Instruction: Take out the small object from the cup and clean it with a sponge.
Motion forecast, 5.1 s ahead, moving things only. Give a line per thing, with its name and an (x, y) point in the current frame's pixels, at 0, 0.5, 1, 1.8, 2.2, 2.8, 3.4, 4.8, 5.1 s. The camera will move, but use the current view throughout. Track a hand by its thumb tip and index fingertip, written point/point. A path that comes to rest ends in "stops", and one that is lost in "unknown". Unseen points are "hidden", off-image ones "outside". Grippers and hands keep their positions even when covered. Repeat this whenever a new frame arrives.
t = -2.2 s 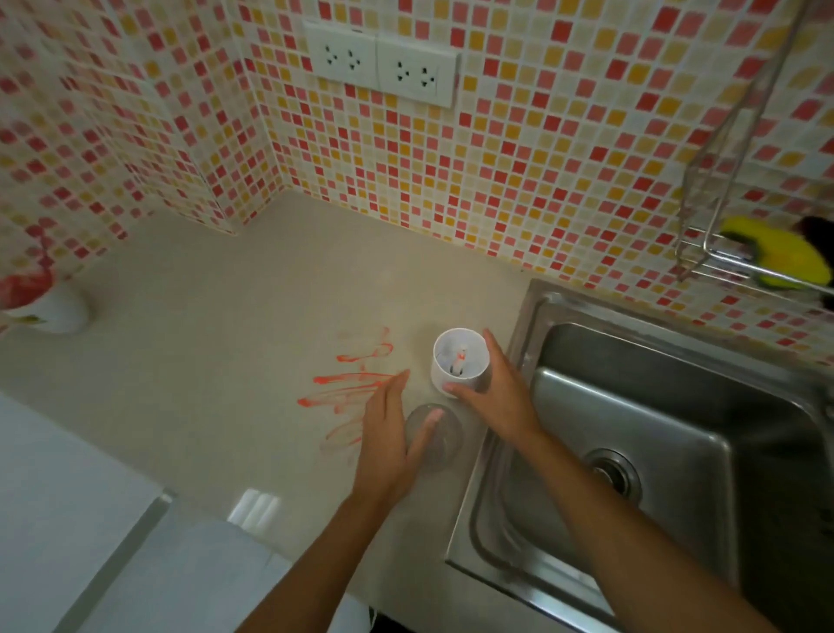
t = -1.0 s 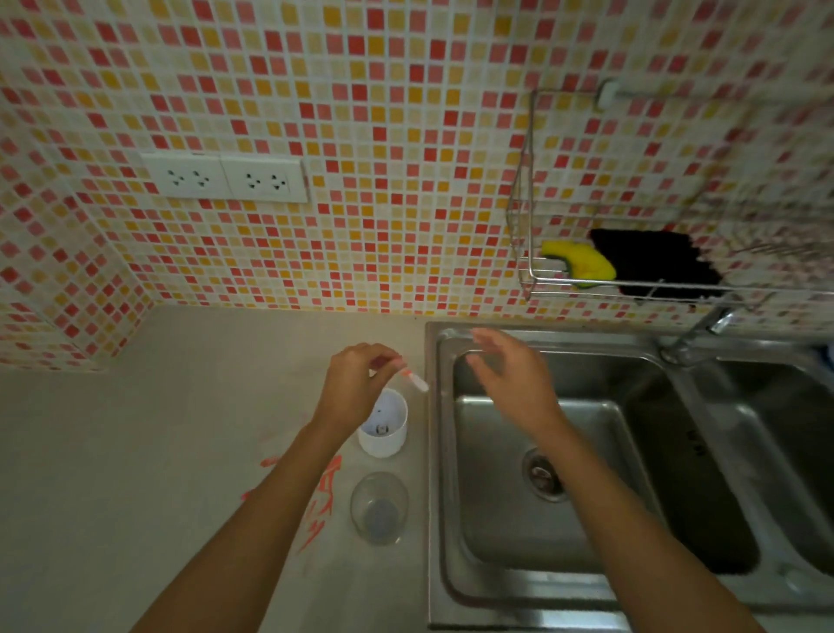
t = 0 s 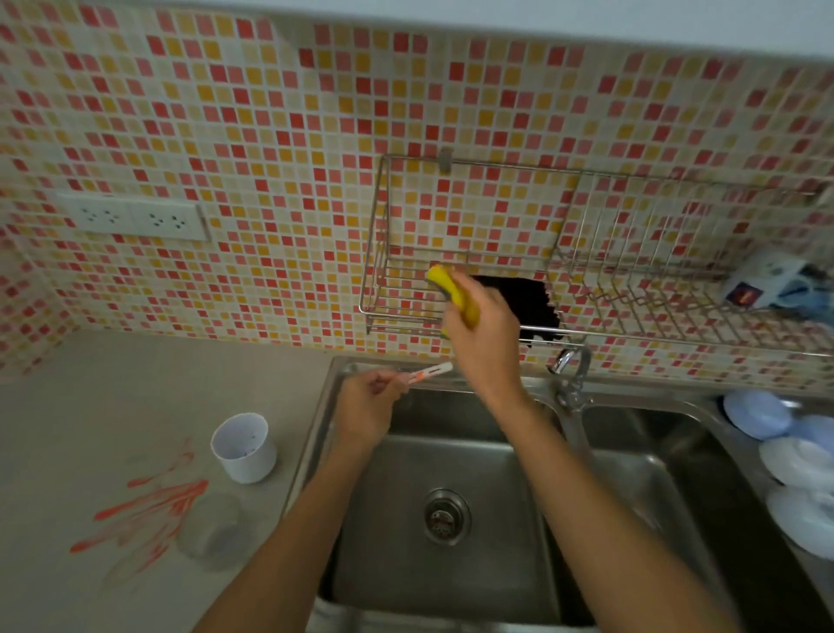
small white stick: (429, 373) (449, 382) (465, 395) (471, 404) (470, 413) (510, 399) (498, 392) (480, 412) (488, 419)
yellow and green sponge: (452, 295) (472, 367) (486, 384) (485, 394) (472, 404) (478, 402) (474, 402) (495, 403) (504, 409)
left hand: (406, 375)/(408, 380) (443, 382)/(444, 386) (451, 395)/(453, 396) (467, 398)/(472, 409) (477, 416)/(474, 408) (474, 407)/(473, 402) (462, 393)/(466, 399) (462, 403)/(464, 428) (467, 406)/(473, 435)
right hand: (448, 304)/(451, 269) (467, 386)/(466, 357) (485, 398)/(480, 370) (481, 419)/(481, 385) (478, 420)/(477, 404) (490, 430)/(484, 394) (479, 433)/(477, 394) (497, 421)/(502, 394) (506, 428)/(510, 402)

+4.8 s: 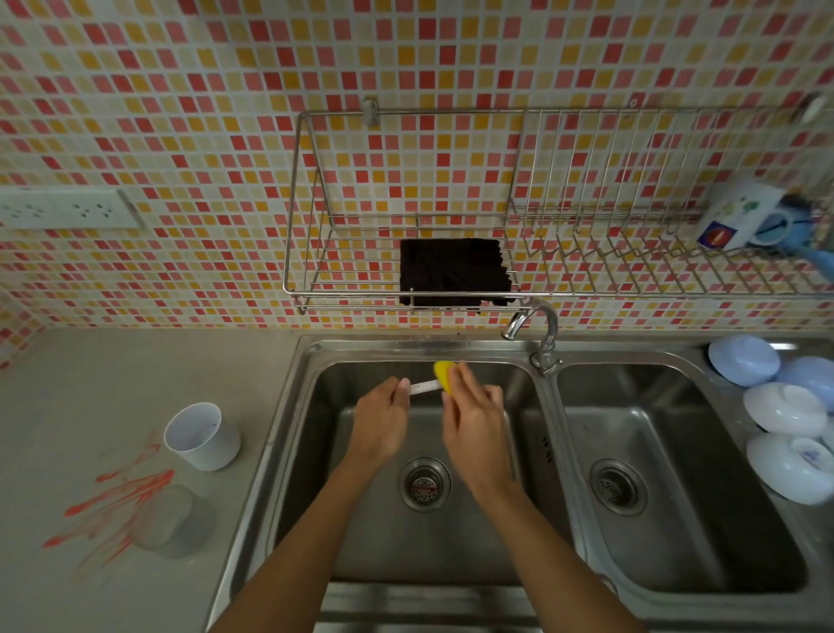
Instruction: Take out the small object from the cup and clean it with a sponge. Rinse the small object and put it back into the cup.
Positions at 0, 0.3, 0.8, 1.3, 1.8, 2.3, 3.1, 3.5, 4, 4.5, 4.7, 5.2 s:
small white stick: (425, 386) (433, 393) (495, 399) (471, 381) (495, 366) (501, 367) (495, 365) (433, 374) (445, 384) (449, 383) (446, 384) (410, 433)
yellow and green sponge: (444, 375) (455, 380) (460, 392) (491, 384) (557, 374) (544, 372) (528, 412) (496, 395) (515, 391) (531, 383) (540, 369) (507, 418)
left hand: (405, 379)/(409, 404) (410, 382)/(417, 411) (447, 383)/(456, 404) (454, 366)/(463, 388) (475, 369)/(476, 374) (497, 361)/(501, 361) (491, 362)/(495, 350) (428, 372)/(427, 362) (441, 380)/(441, 372) (445, 378)/(445, 368) (442, 379)/(441, 370) (414, 433)/(416, 434)
right hand: (444, 395)/(451, 366) (455, 401)/(460, 373) (464, 419)/(462, 388) (489, 409)/(491, 378) (553, 380)/(558, 370) (544, 378)/(550, 349) (534, 400)/(522, 393) (489, 381)/(492, 375) (507, 381)/(502, 406) (522, 369)/(517, 378) (535, 359)/(532, 362) (499, 419)/(505, 422)

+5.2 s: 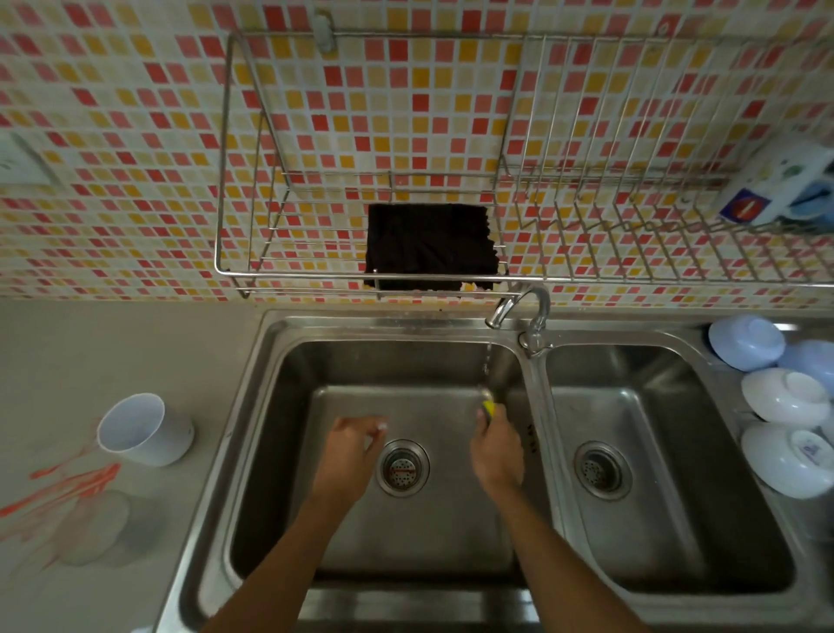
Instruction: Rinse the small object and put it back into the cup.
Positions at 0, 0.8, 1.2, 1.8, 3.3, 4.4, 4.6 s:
white plastic cup: (143, 429) (143, 429) (143, 429) hidden (143, 427) (42, 522) (54, 517)
small white stick: (380, 428) (312, 397) (276, 394) (124, 425) (136, 416) hidden hidden
clear plastic cup: (92, 526) (92, 526) (92, 526) (92, 526) (92, 526) (67, 550) (59, 553)
yellow and green sponge: (490, 409) (343, 216) (321, 239) (342, 249) stops
left hand: (385, 429)/(388, 430) (308, 378)/(312, 386) (267, 374)/(275, 381) (104, 411)/(117, 408) (125, 414)/(141, 409) (111, 560)/(102, 494) (108, 547)/(95, 486)
right hand: (481, 411)/(488, 412) (315, 215)/(339, 207) (325, 242)/(329, 257) (251, 361)/(255, 314) (109, 465)/(153, 404) (39, 550)/(41, 469) (42, 563)/(43, 476)

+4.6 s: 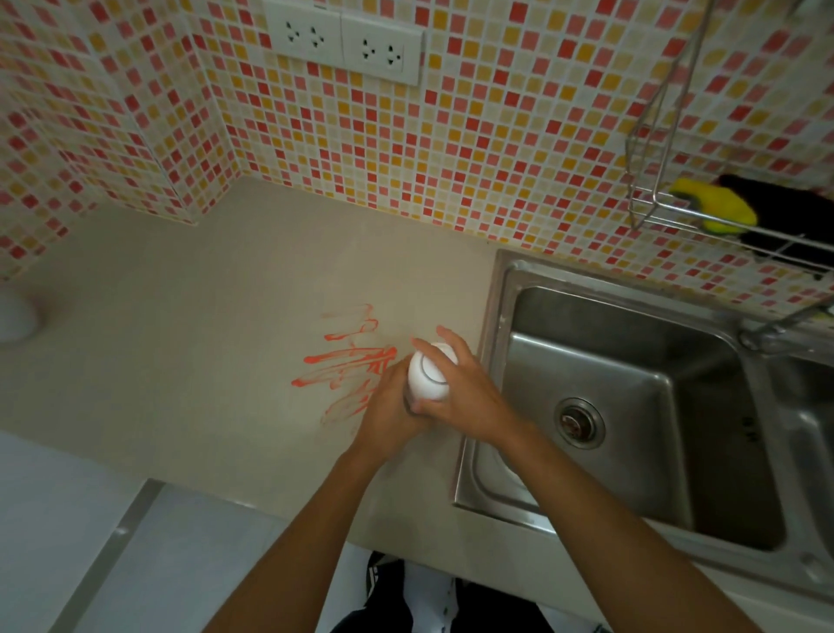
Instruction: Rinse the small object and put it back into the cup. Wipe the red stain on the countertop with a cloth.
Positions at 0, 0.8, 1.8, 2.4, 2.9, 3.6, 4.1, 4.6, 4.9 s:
white plastic cup: (431, 372) (435, 376) (457, 374) (457, 374) (457, 374) (441, 369) (415, 345) (249, 240) (251, 233)
black cloth: (784, 224) (784, 224) (784, 224) (770, 220) outside (472, 432) (468, 440) (377, 315) (332, 394)
left hand: (447, 410)/(426, 358) (429, 411)/(423, 358) (786, 226)/(778, 159) (784, 211)/(743, 151) (727, 255)/(715, 192) (470, 402)/(429, 336) (437, 375)/(404, 317) (290, 268)/(225, 224) (290, 264)/(229, 215)
right hand: (413, 405)/(415, 337) (420, 366)/(463, 319) outside (745, 234)/(758, 213) outside (462, 435)/(470, 405) (439, 421)/(455, 392) (346, 310)/(352, 288) (289, 408)/(288, 375)

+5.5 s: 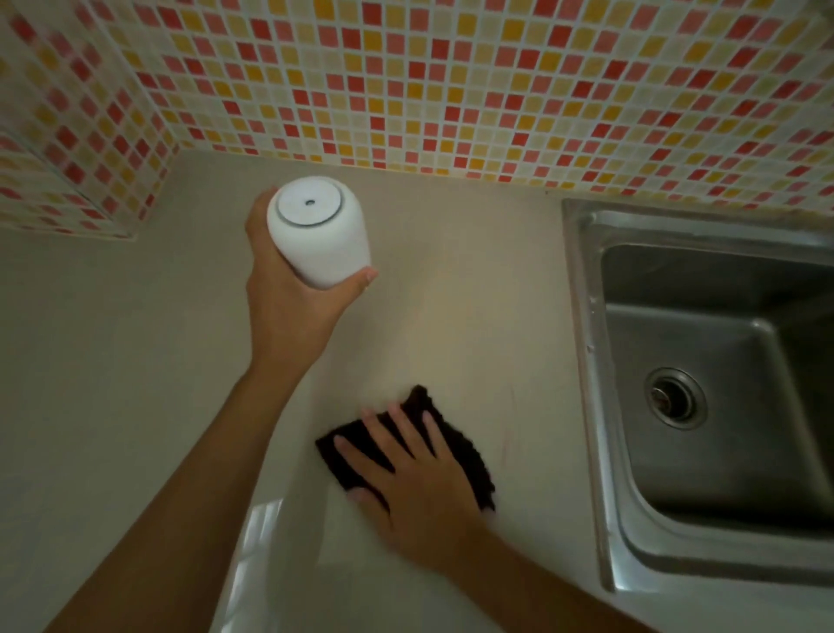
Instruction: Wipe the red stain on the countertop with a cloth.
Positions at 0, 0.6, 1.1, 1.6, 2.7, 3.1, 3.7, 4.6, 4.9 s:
white plastic cup: (319, 231) (254, 253) (235, 223) (312, 241) (385, 301) (415, 329) (414, 344) stops
black cloth: (408, 457) (455, 518) (365, 500) (485, 280) (524, 441) (550, 333) (568, 422) outside outside
left hand: (377, 271)/(277, 191) (319, 288)/(208, 224) (303, 256)/(182, 195) (367, 278)/(264, 217) (433, 336)/(343, 262) (459, 366)/(377, 292) (495, 467)/(475, 419) outside outside
right hand: (355, 483)/(343, 435) (395, 524)/(395, 464) (306, 540)/(292, 485) (439, 270)/(451, 238) (467, 448)/(469, 395) (512, 317)/(521, 286) (586, 394)/(577, 357) outside outside

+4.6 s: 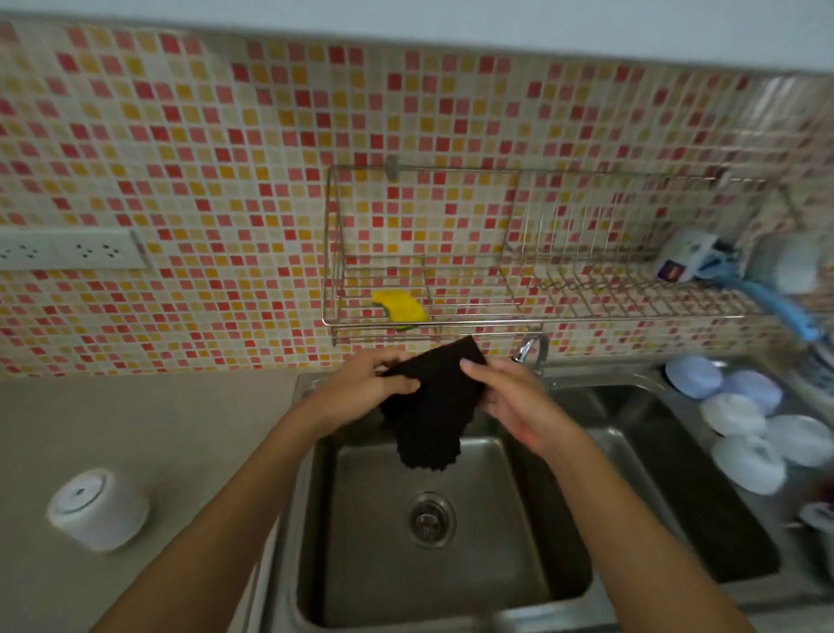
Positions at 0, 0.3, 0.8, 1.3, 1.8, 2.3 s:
black cloth: (433, 401) (490, 323) (463, 304) (456, 304) stops
left hand: (422, 380)/(431, 374) (456, 275)/(456, 265) (445, 273)/(440, 273) (402, 294)/(382, 280) (374, 301)/(375, 272) (402, 295)/(385, 272)
right hand: (462, 369)/(454, 368) (514, 278)/(509, 285) (482, 282)/(496, 278) (453, 314)/(455, 290) (453, 314)/(449, 295) (457, 296)/(449, 303)

